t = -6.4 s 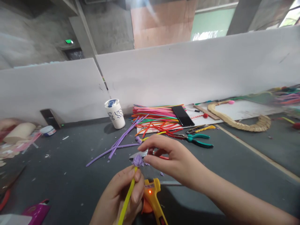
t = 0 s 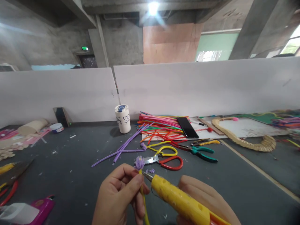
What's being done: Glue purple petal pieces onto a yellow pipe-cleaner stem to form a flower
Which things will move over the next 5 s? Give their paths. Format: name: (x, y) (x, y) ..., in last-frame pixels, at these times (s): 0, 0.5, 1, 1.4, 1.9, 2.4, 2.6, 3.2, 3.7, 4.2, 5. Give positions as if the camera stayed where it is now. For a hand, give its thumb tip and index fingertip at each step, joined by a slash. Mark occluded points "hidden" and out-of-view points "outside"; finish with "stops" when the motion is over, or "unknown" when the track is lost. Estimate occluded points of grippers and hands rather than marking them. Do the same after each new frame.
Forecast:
purple pipe-cleaner flower with yellow stem: (140, 170) (142, 170) (141, 170) (141, 170) (141, 170) (134, 164) (127, 162) (130, 160) (133, 161) (142, 165) (147, 167)
yellow hot glue gun: hidden (181, 197) (179, 197) (180, 197) (180, 197) (182, 180) (163, 176) (161, 201) stops
small purple petal piece: (152, 171) (152, 171) (152, 171) (152, 171) (152, 171) (152, 171) (152, 171) (152, 171) (150, 171) (152, 171) (162, 167)
left hand: (149, 171)/(140, 182) (150, 170)/(141, 182) (150, 171)/(141, 182) (150, 171)/(141, 181) (151, 170)/(141, 181) (140, 165)/(134, 177) (133, 163)/(126, 172) (134, 161)/(130, 170) (137, 163)/(135, 171) (155, 169)/(151, 173) (160, 170)/(159, 178)

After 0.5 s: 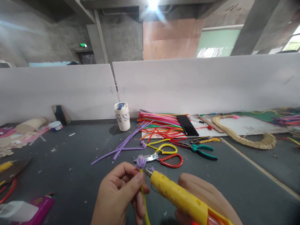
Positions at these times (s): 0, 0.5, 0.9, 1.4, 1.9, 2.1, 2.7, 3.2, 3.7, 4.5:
purple pipe-cleaner flower with yellow stem: (141, 169) (141, 168) (141, 169) (140, 168) (133, 163) (126, 160) (129, 159) (133, 159) (142, 164) (146, 165)
yellow hot glue gun: (182, 198) (180, 197) (181, 197) (181, 197) (183, 178) (163, 174) (161, 200) stops
small purple petal piece: (152, 169) (152, 169) (152, 169) (152, 169) (152, 169) (152, 169) (152, 169) (149, 169) (152, 169) (162, 166)
left hand: (150, 169)/(140, 180) (150, 169)/(140, 180) (149, 169)/(141, 180) (150, 168)/(141, 180) (139, 163)/(133, 175) (132, 161)/(126, 171) (133, 159)/(130, 168) (136, 161)/(134, 169) (154, 167)/(150, 171) (159, 169)/(158, 176)
right hand: (173, 202)/(188, 217) (172, 204)/(188, 218) (173, 204)/(188, 218) (173, 199)/(188, 215) (166, 180)/(166, 178) (158, 182)/(159, 188) (154, 176)/(156, 172) (149, 168)/(148, 161) (154, 171)/(152, 178) (159, 161)/(159, 167)

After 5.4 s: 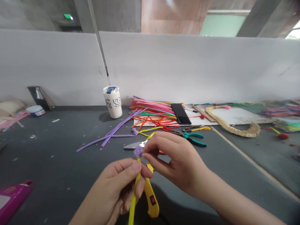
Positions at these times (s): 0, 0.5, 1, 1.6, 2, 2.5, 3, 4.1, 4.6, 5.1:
purple pipe-cleaner flower with yellow stem: (139, 159) (138, 162) (136, 159) (138, 163) (134, 160) (121, 160) (129, 162) (135, 165) (136, 165) (135, 162)
left hand: (144, 161)/(143, 184) (144, 166)/(146, 185) (143, 161)/(145, 179) (142, 169)/(142, 192) (141, 163)/(142, 181) (133, 163)/(136, 166) (136, 167)/(129, 164) unknown
right hand: (144, 151)/(146, 158) (143, 158)/(143, 162) (146, 156)/(142, 157) (148, 164)/(145, 170) (152, 156)/(147, 152) (139, 170)/(139, 171) (135, 178)/(136, 190) (145, 173)/(138, 171) (146, 172)/(137, 168) (151, 165)/(143, 166)

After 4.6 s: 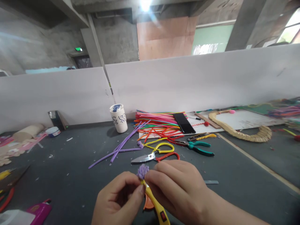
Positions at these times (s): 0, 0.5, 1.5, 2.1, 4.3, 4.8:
purple pipe-cleaner flower with yellow stem: (142, 178) (141, 175) (112, 162) (134, 163) (137, 166) (137, 166)
yellow hot glue gun: (153, 199) (153, 199) (159, 159) (189, 183) (187, 196) (187, 195)
right hand: (151, 183)/(144, 180) (154, 177)/(148, 178) (160, 165)/(160, 167) (170, 192)/(169, 194) (171, 193)/(183, 204) (170, 194)/(182, 204)

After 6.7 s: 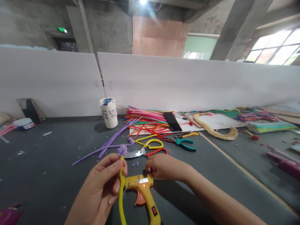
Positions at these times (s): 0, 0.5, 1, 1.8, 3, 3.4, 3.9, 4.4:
purple pipe-cleaner flower with yellow stem: (122, 157) (125, 156) (130, 157) (125, 162) (139, 170) stops
small purple petal piece: hidden hidden hidden (138, 165) (142, 170) (141, 170) hidden hidden
left hand: (128, 161)/(123, 162) (132, 162)/(127, 162) (136, 160)/(132, 165) (142, 165)/(136, 170) (149, 169)/(152, 196) (150, 173)/(150, 195) (142, 177)/(145, 200) (142, 178)/(141, 200)
right hand: (148, 178)/(147, 173) (151, 178)/(148, 171) (145, 169)/(144, 170) (142, 168)/(140, 167) (144, 169)/(147, 177) (144, 168)/(147, 179) stops

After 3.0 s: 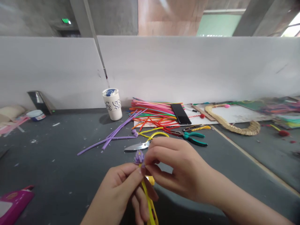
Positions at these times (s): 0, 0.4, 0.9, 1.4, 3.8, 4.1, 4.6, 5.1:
purple pipe-cleaner flower with yellow stem: (140, 164) (140, 165) (139, 163) (140, 163) (130, 189) (126, 196) (145, 166) (148, 148)
left hand: (151, 165)/(155, 194) (153, 169)/(153, 193) (144, 172)/(146, 197) (144, 173)/(142, 196) (134, 184)/(142, 167) (132, 178)/(127, 160) (121, 165)/(121, 188) (135, 156)/(138, 164)
right hand: (146, 165)/(149, 174) (146, 163)/(149, 175) (146, 165)/(149, 175) (145, 166)/(148, 176) (148, 177)/(140, 182) (139, 181)/(132, 182) (147, 159)/(146, 166) (149, 158)/(150, 158)

